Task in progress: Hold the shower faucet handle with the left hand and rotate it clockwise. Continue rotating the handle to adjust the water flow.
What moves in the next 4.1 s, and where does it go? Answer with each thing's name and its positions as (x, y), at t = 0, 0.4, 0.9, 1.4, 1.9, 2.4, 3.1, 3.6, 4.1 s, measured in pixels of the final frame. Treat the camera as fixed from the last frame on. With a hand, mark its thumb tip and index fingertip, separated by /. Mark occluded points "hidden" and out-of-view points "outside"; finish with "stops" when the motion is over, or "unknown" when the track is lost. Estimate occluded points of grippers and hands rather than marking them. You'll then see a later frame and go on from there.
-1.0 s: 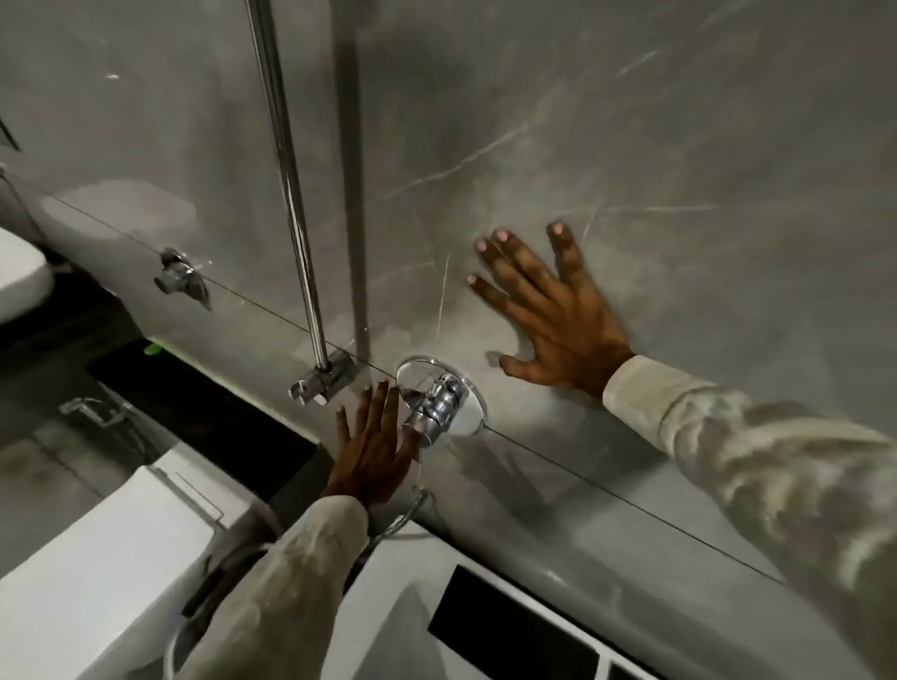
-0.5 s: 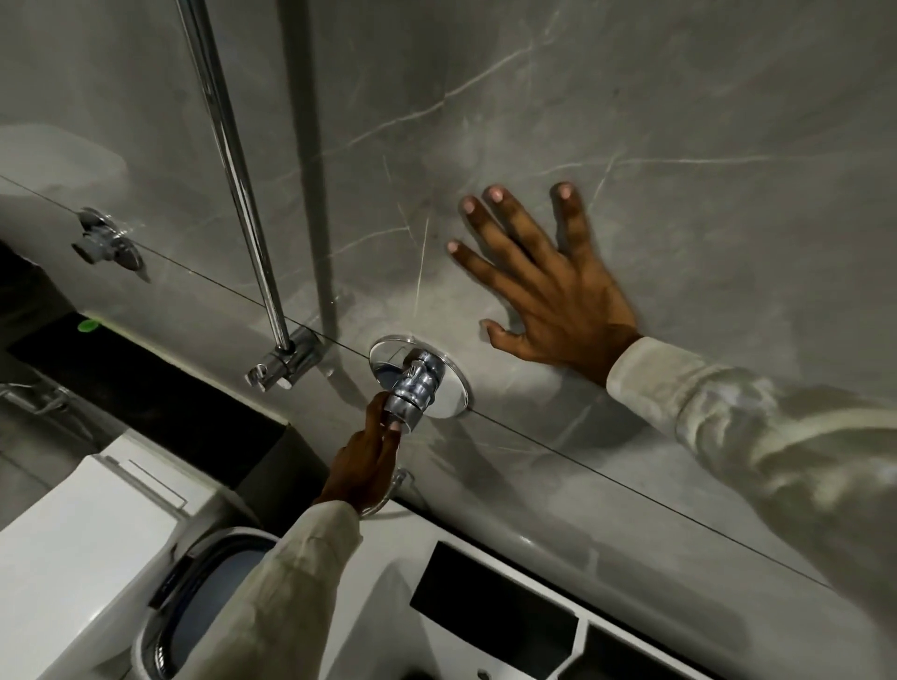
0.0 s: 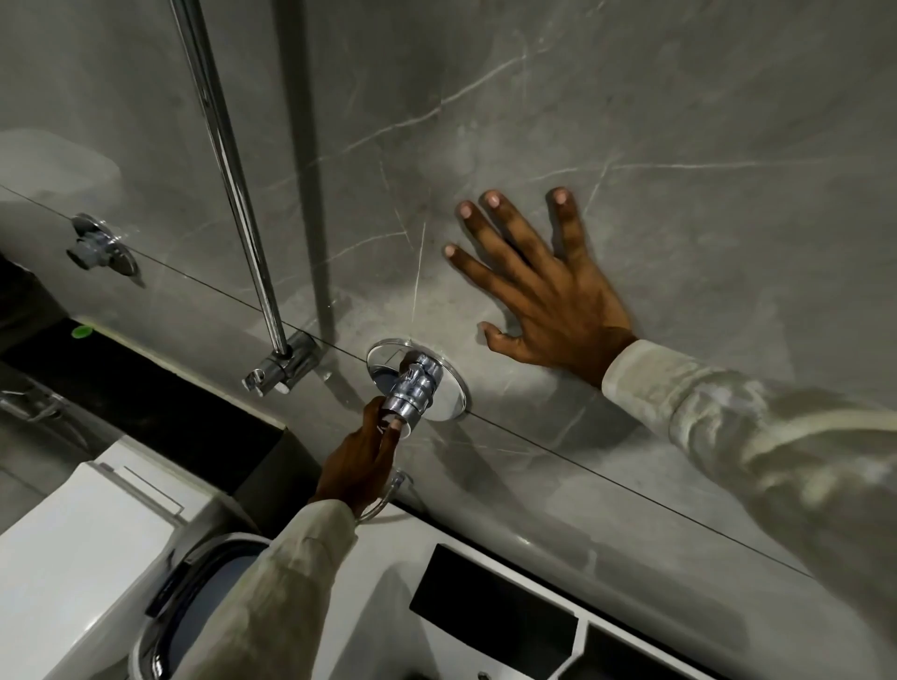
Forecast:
left hand: (396, 419)/(386, 397) (400, 418)/(386, 400) (416, 382)/(412, 358) (415, 396)/(410, 385) (428, 376)/(418, 383) (405, 424)/(407, 394) (418, 396)/(414, 398) (423, 396)/(426, 382) (403, 412)/(415, 394)

